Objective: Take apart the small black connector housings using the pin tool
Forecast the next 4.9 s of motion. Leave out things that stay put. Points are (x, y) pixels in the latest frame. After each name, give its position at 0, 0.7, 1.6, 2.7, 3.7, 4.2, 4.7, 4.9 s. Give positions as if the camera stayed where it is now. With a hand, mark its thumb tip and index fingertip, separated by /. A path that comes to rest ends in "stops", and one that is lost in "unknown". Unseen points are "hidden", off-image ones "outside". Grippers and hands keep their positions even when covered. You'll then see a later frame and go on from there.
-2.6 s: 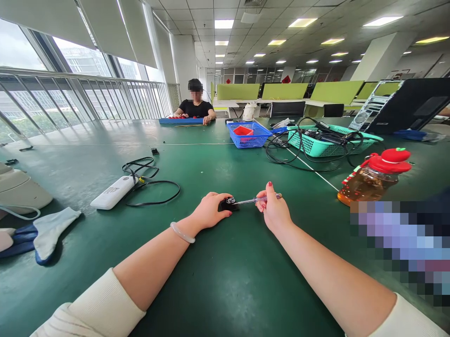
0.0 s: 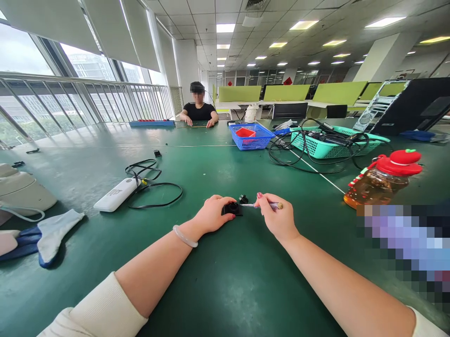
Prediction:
silver pin tool: (260, 205) (259, 210) (246, 224) (257, 205) (268, 199) (268, 201) (263, 199) (257, 203)
thin black connector cover: hidden hidden hidden (233, 202) (222, 202) hidden hidden hidden
left hand: (233, 216)/(237, 203) (233, 215)/(237, 203) (232, 216)/(237, 203) (235, 211)/(238, 200) (225, 202)/(227, 203) (231, 202)/(229, 198) (236, 213)/(235, 209) (234, 212)/(234, 203)
right hand: (258, 193)/(257, 209) (254, 198)/(255, 216) (238, 219)/(243, 232) (253, 194)/(255, 211) (266, 185)/(265, 203) (266, 186)/(265, 205) (259, 189)/(257, 203) (254, 193)/(252, 206)

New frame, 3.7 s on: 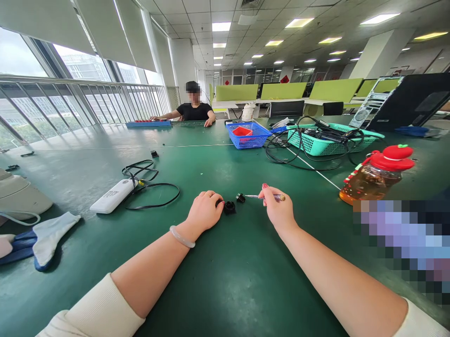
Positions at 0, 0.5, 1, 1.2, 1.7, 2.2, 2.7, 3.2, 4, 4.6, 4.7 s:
silver pin tool: (264, 197) (264, 199) (259, 197) (253, 201) (254, 200) stops
black connector housing: (229, 208) (230, 208) (226, 208) (224, 206) (227, 211) (222, 210) (148, 226) (124, 228) (126, 227) stops
small black connector insert: (240, 198) (240, 198) (240, 198) (232, 202) (232, 208) hidden hidden hidden hidden hidden hidden
thin black connector cover: (219, 201) hidden hidden hidden hidden hidden hidden (108, 241) (112, 229) (110, 231) (108, 230)
left hand: (222, 201)/(224, 202) (227, 201)/(226, 197) (233, 212)/(232, 207) (231, 211)/(230, 202) (233, 215)/(235, 206) (226, 214)/(225, 209) (156, 227)/(157, 221) (110, 215)/(114, 209) (128, 222)/(128, 219) (120, 230)/(120, 220) (117, 228)/(118, 217)
right hand: (261, 184)/(261, 201) (262, 184)/(261, 203) (254, 187)/(253, 201) (250, 191)/(248, 205) (259, 185)/(254, 201) stops

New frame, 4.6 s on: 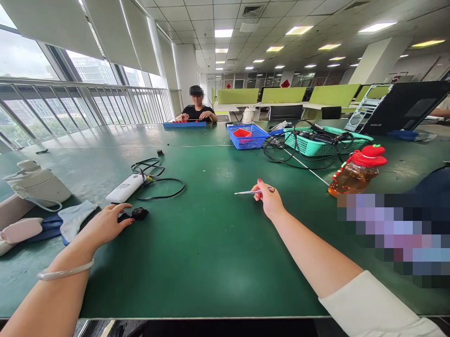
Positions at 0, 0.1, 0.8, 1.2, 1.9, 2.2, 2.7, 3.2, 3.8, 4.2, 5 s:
silver pin tool: (254, 192) (253, 192) (254, 192) (252, 193) (253, 192) (253, 187) (245, 196) (239, 214) (239, 213) (240, 210) (241, 204)
black connector housing: (139, 213) (139, 213) (142, 211) (141, 212) (150, 206) (210, 206) (227, 198) stops
left hand: (133, 216)/(132, 208) (131, 215)/(130, 206) (144, 214)/(149, 202) (144, 214)/(150, 204) (152, 209)/(153, 202) (213, 211)/(215, 202) (230, 201)/(230, 189) (228, 202)/(231, 194) (228, 202)/(230, 193) stops
right hand: (257, 178)/(253, 191) (257, 178)/(253, 192) (257, 178)/(253, 192) (257, 179)/(253, 192) (256, 179)/(252, 192) (251, 182)/(251, 189) (238, 196)/(241, 202) (226, 219)/(236, 220) (228, 213)/(235, 218) (230, 208)/(237, 216) (236, 202)/(239, 210)

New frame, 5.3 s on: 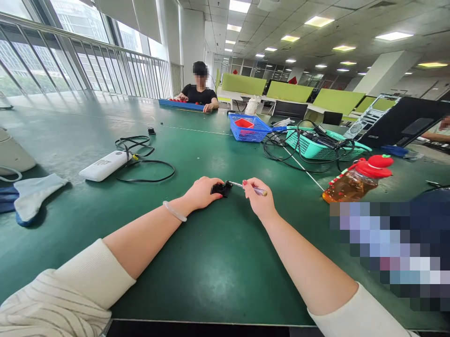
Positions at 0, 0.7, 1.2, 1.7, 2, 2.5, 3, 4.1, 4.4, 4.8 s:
silver pin tool: (248, 188) (243, 193) (244, 196) (239, 198) (238, 205) (236, 202) (245, 192) (247, 185) stops
left hand: (221, 195)/(224, 184) (222, 196)/(224, 186) (222, 198)/(224, 187) (223, 199)/(224, 187) (223, 199)/(225, 187) (223, 199)/(224, 188) (223, 200)/(224, 187) (212, 181)/(215, 173) (208, 184)/(213, 184) (221, 187)/(220, 183)
right hand: (243, 180)/(245, 191) (235, 186)/(239, 196) (236, 187)/(241, 200) (231, 195)/(237, 206) (229, 202)/(232, 210) (227, 200)/(230, 208) (241, 183)/(241, 197) (244, 179)/(243, 188) stops

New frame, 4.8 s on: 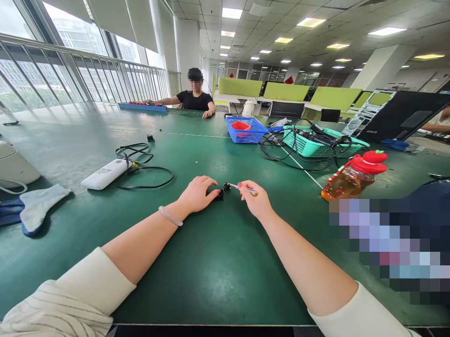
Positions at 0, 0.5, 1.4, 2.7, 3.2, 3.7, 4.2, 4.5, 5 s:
black connector housing: (219, 195) (211, 191) (218, 196) (102, 199) (106, 205) (107, 204) (111, 205) stops
thin black connector cover: hidden hidden (190, 194) hidden (92, 211) (92, 212) (90, 209) (89, 207) (96, 192)
left hand: (219, 191)/(218, 187) (212, 195)/(216, 186) (220, 199)/(220, 198) (107, 197)/(104, 191) (101, 198)/(104, 191) (94, 200)/(105, 192) (110, 204)/(115, 197) (104, 207)/(105, 194) (103, 193)/(100, 186)
right hand: (238, 183)/(238, 192) (240, 182)/(239, 196) (247, 177)/(244, 196) (244, 179)/(242, 196) stops

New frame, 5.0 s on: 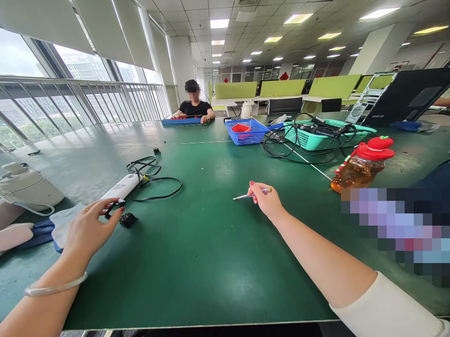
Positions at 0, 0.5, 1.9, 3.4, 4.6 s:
silver pin tool: (252, 195) (251, 195) (251, 196) (250, 197) (247, 177)
black connector housing: (128, 220) (128, 220) (132, 211) (142, 212) (223, 199)
thin black connector cover: (115, 207) (125, 213) hidden hidden hidden
left hand: (121, 207)/(117, 201) (130, 213)/(130, 207) (136, 215)/(142, 207) (143, 217)/(146, 207) (346, 328)/(394, 329)
right hand: (248, 181)/(249, 198) (248, 182)/(249, 198) (247, 182)/(249, 197) (244, 184)/(248, 200) (243, 189)/(240, 186)

